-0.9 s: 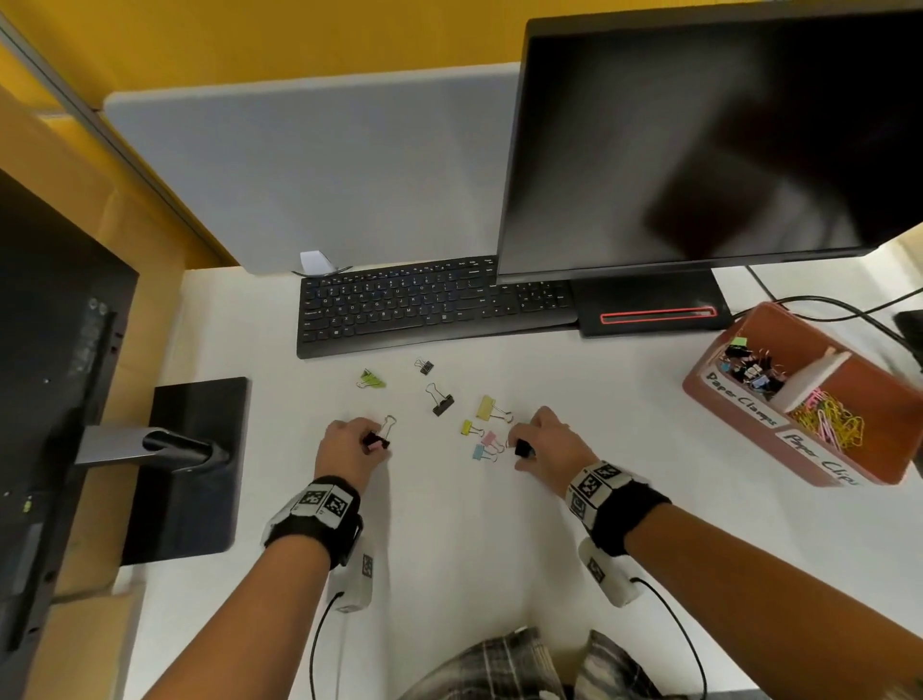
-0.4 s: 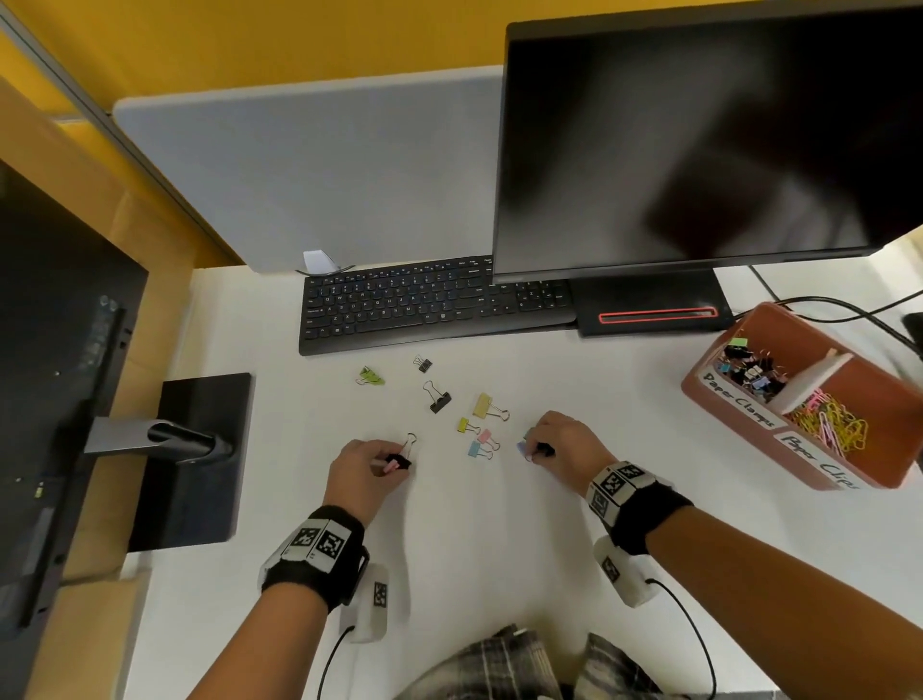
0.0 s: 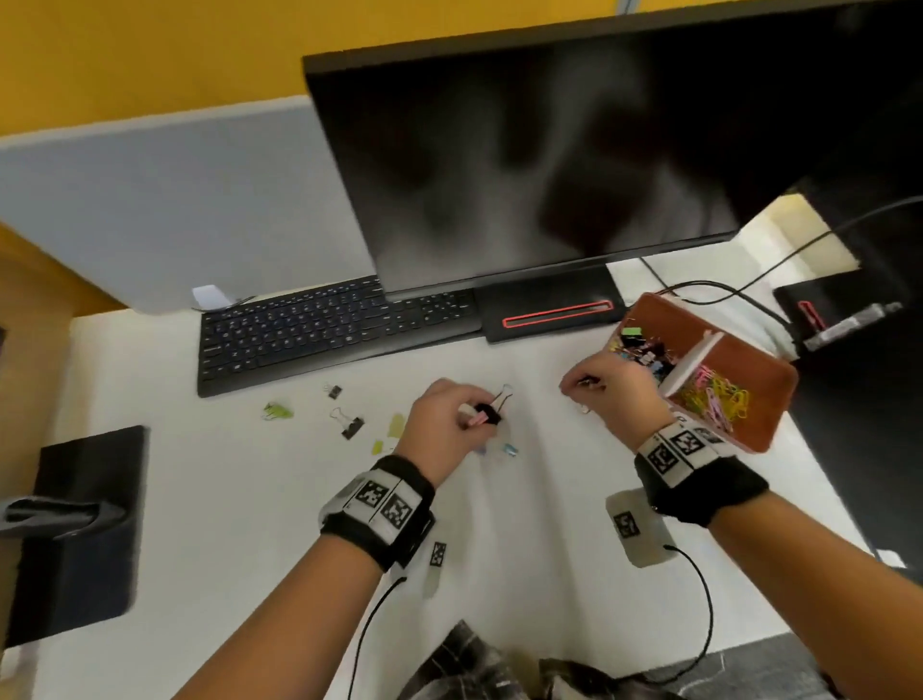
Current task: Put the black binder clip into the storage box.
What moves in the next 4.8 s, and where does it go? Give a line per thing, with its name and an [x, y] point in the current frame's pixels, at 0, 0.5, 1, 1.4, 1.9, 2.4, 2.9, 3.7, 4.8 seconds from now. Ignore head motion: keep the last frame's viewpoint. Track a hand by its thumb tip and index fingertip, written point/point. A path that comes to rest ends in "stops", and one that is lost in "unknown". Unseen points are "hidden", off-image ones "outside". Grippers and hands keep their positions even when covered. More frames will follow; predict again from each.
large yellow binder clip: [397, 426] [397, 426] [397, 426] [397, 426] [397, 426] [397, 426] [408, 429] [514, 465] [642, 330]
pink binder clip: [405, 459] [405, 459] [405, 459] [405, 459] [405, 459] [405, 459] [408, 463] [446, 458] hidden
bunch of blue and purple binder clips: hidden hidden [480, 440] [481, 440] [481, 443] [465, 449] [408, 421] [520, 454] hidden
left hand: [503, 427]/[504, 400] [571, 346]/[566, 324] [411, 478]/[400, 456] [396, 484]/[394, 470] [388, 459]/[385, 428] [385, 461]/[381, 449] [407, 478]/[401, 448] [460, 469]/[449, 457] [298, 411]/[288, 384]
right hand: [576, 388]/[570, 386] [630, 332]/[623, 308] [511, 466]/[501, 456] [490, 456]/[465, 424] [478, 446]/[470, 445] [461, 449]/[450, 450] [416, 433]/[401, 417] [516, 473]/[517, 454] [405, 426]/[380, 396]

